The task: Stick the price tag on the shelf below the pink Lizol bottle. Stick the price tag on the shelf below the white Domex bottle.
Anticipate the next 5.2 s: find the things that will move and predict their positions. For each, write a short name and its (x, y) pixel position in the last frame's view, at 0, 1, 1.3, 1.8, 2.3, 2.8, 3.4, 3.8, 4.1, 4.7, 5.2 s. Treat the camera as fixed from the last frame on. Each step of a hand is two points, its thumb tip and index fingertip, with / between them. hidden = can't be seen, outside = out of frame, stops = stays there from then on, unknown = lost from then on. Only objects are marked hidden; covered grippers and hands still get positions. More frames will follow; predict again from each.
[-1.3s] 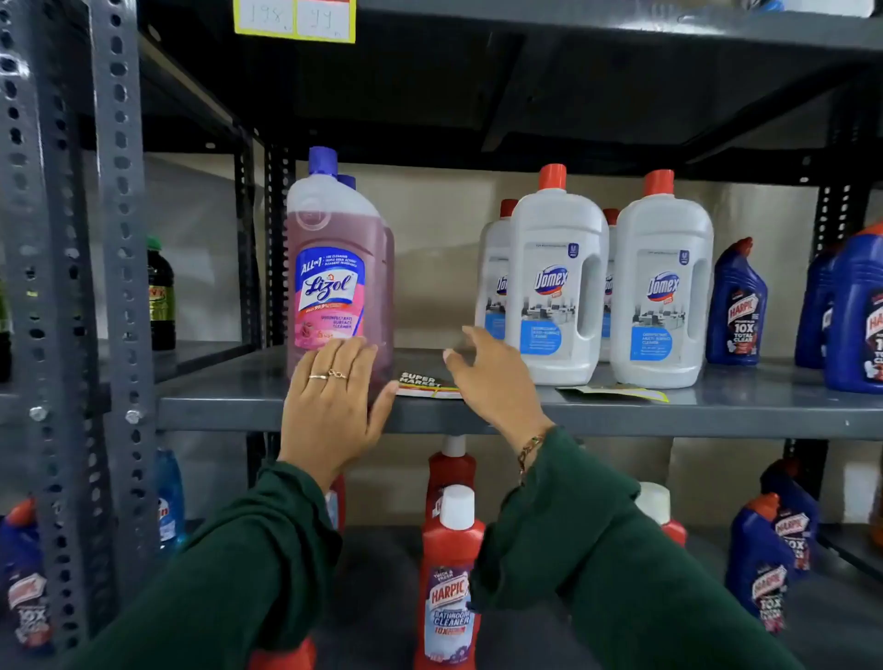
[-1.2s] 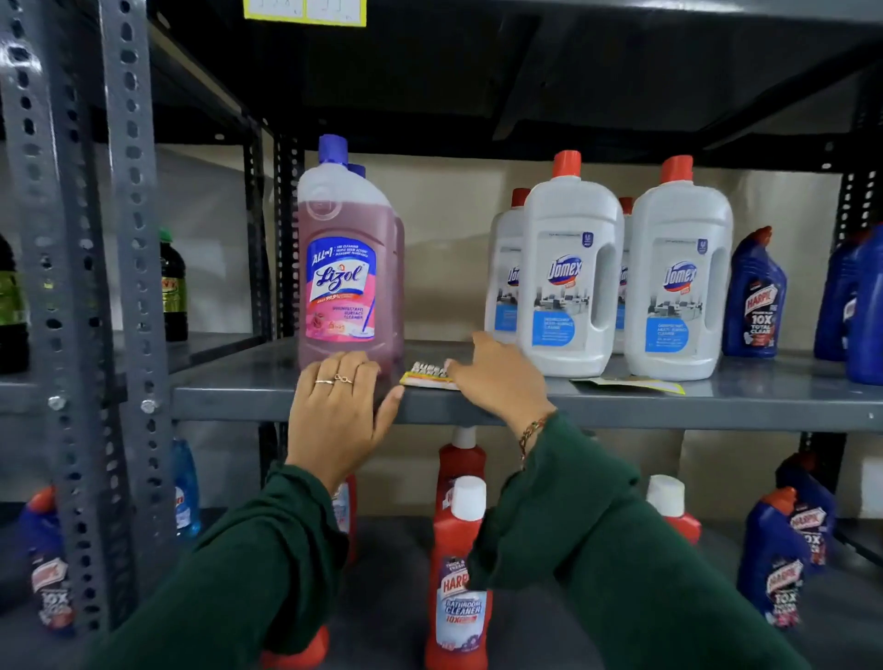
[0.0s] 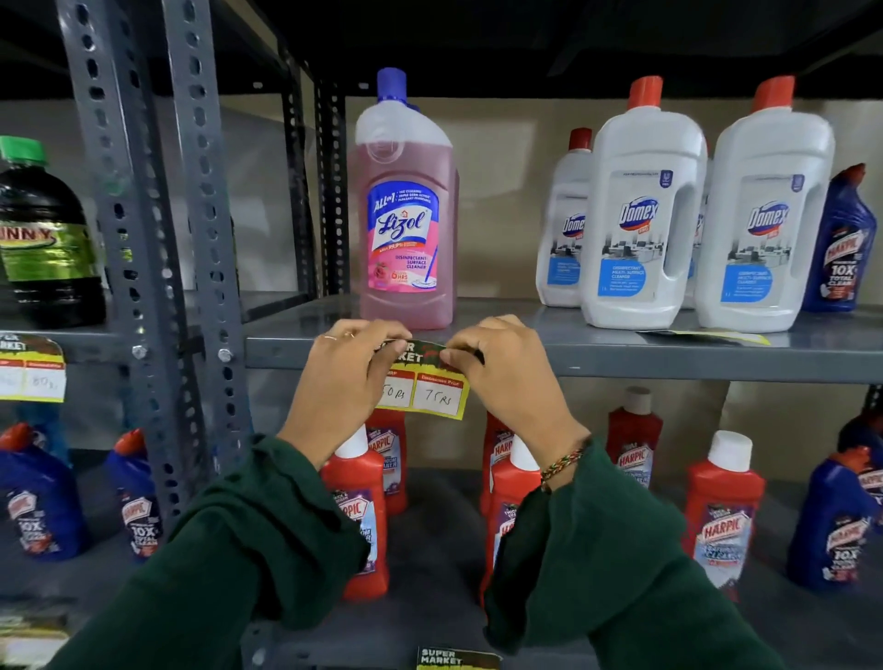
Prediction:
yellow price tag marked 200/160: (706, 336) (706, 336) (706, 336) (706, 336) (706, 336) (673, 337) (725, 373) (711, 400) (707, 393) (696, 387) (691, 384)
left hand: (399, 342)/(406, 339) (396, 344)/(396, 347) (399, 346)/(399, 337) (403, 336)/(408, 329) (397, 328)/(442, 292) (654, 346)/(633, 356) (710, 345)/(694, 332) (700, 372)/(692, 371) (698, 358)/(692, 360) (718, 338)/(702, 341) (680, 337)/(676, 342)
right hand: (446, 347)/(447, 349) (440, 335)/(449, 342) (437, 339)/(457, 322) (446, 330)/(449, 331) (533, 323)/(503, 299) (726, 330)/(717, 334) (750, 347)/(734, 337) (741, 371)/(742, 372) (737, 359)/(738, 366) (722, 344)/(730, 318) (742, 344)/(725, 346)

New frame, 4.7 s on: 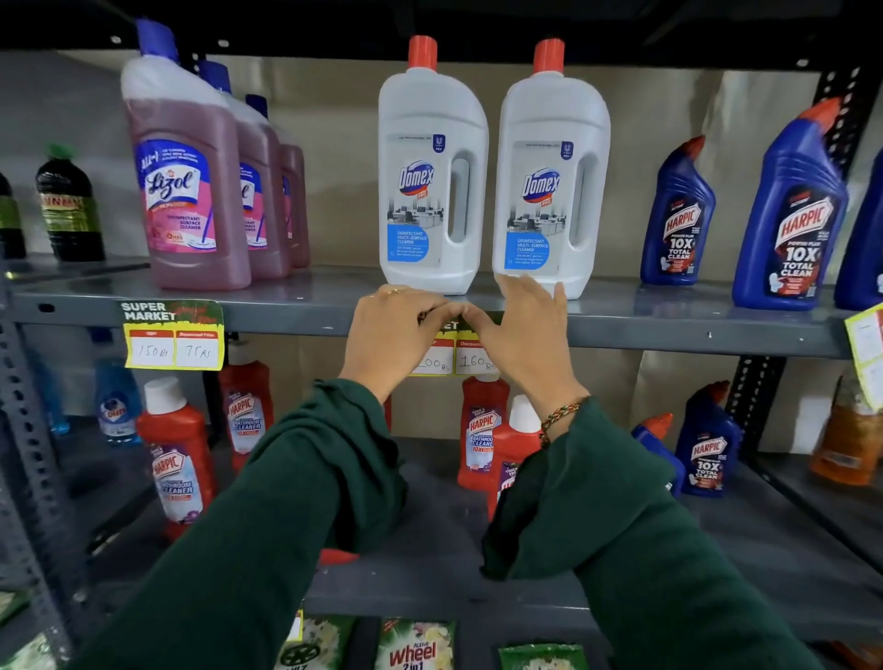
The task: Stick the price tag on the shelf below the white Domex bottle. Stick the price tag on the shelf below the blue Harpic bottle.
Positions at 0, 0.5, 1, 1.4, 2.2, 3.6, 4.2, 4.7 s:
yellow price tag marked 120/100: (868, 354) (868, 354) (868, 354) (868, 354) (881, 351) (866, 363) (851, 366) (853, 361)
left hand: (455, 301)/(454, 304) (429, 300)/(436, 305) (415, 297)/(437, 275) (709, 308)/(688, 298) (838, 321)/(797, 314) (853, 330)/(845, 329) (868, 329)/(821, 318) (834, 328)/(825, 306)
right hand: (464, 307)/(489, 283) (485, 307)/(481, 310) (537, 315)/(504, 290) (827, 319)/(827, 274) outside outside (871, 336)/(859, 316) outside/(873, 315)

